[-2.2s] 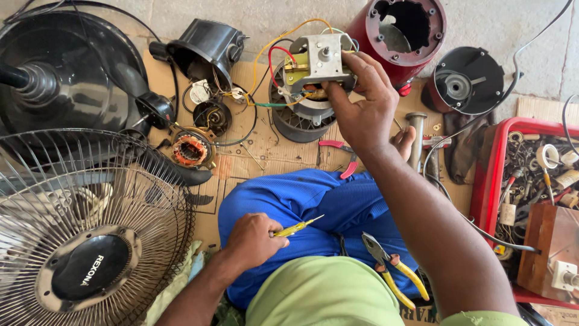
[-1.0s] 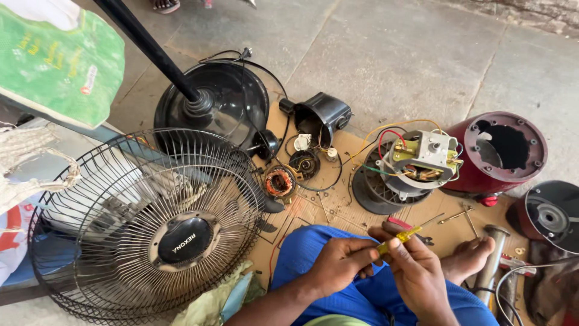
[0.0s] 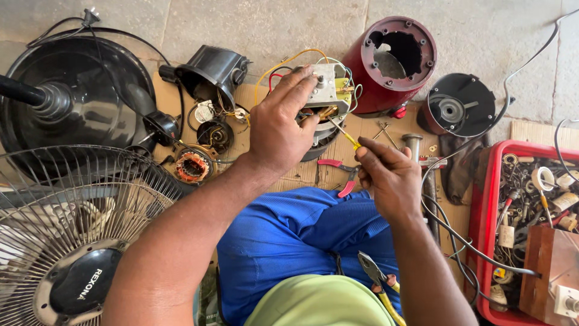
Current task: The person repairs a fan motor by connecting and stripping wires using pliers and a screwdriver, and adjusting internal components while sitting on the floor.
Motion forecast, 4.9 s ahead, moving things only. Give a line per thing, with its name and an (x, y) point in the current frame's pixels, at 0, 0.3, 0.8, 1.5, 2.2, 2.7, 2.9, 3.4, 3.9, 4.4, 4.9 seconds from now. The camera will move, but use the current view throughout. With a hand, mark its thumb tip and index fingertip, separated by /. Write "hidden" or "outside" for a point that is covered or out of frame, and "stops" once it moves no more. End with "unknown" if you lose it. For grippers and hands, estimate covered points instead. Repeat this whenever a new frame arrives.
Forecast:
yellow tester screwdriver: (356, 144) (357, 140) (365, 142) (366, 134) (364, 131) (361, 146) (359, 152) (370, 140) (351, 138) (370, 146) (348, 147)
left hand: (315, 116)/(314, 75) (311, 110)/(317, 76) (314, 114)/(315, 85) (313, 111)/(313, 89) (313, 112)/(314, 89) (312, 111)/(313, 90) (312, 115)/(314, 92) (314, 113)/(315, 89) (320, 115)/(318, 92) (318, 116)/(316, 90) (322, 120)/(324, 90)
right hand: (360, 152)/(359, 143) (363, 149)/(362, 139) (369, 152)/(370, 141) (377, 144)/(375, 127) (375, 139)/(373, 125) (360, 147)/(355, 139) (374, 154)/(368, 145) (377, 147)/(375, 133) (357, 147)/(355, 134) (372, 155)/(376, 140) (352, 156)/(350, 143)

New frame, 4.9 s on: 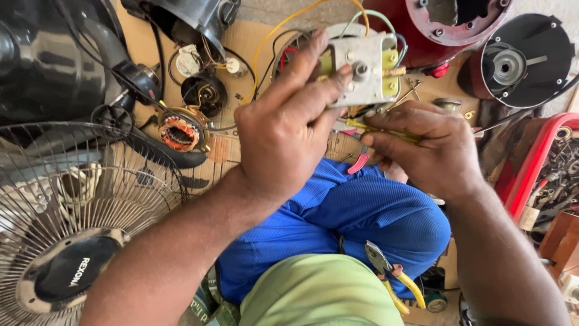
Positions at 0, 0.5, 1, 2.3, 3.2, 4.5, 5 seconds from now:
yellow tester screwdriver: (369, 128) (387, 135) (352, 147) (353, 132) (352, 129) (331, 126) (338, 99)
metal motor with coloured wires: (355, 74) (346, 66) (342, 66) (328, 56) (326, 55) (322, 65) (321, 63)
left hand: (340, 99)/(348, 63) (343, 101)/(335, 60) (354, 97)/(329, 62) (334, 106)/(324, 101) (325, 84)/(308, 83) (329, 100)/(311, 42) (331, 94)/(311, 45)
right hand: (373, 141)/(373, 123) (390, 147)/(388, 129) (356, 160)/(352, 136) (366, 142)/(350, 124) (360, 144)/(352, 117) (339, 136)/(340, 103) (347, 103)/(347, 73)

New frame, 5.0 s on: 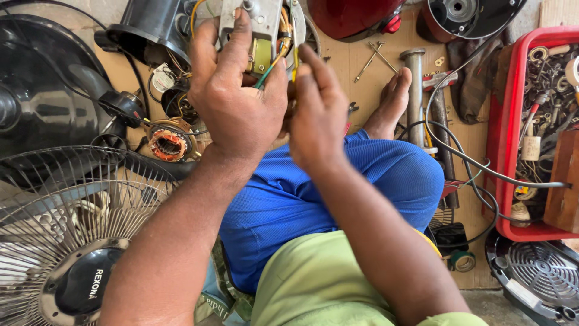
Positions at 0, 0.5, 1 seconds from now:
yellow tester screwdriver: (295, 69) (302, 87) (303, 89)
metal motor with coloured wires: (259, 31) (260, 31) (272, 32)
left hand: (281, 60)/(243, 15) (284, 58)/(244, 7) outside
right hand: (302, 69)/(298, 44) (313, 91)/(305, 69) (315, 92)/(304, 72)

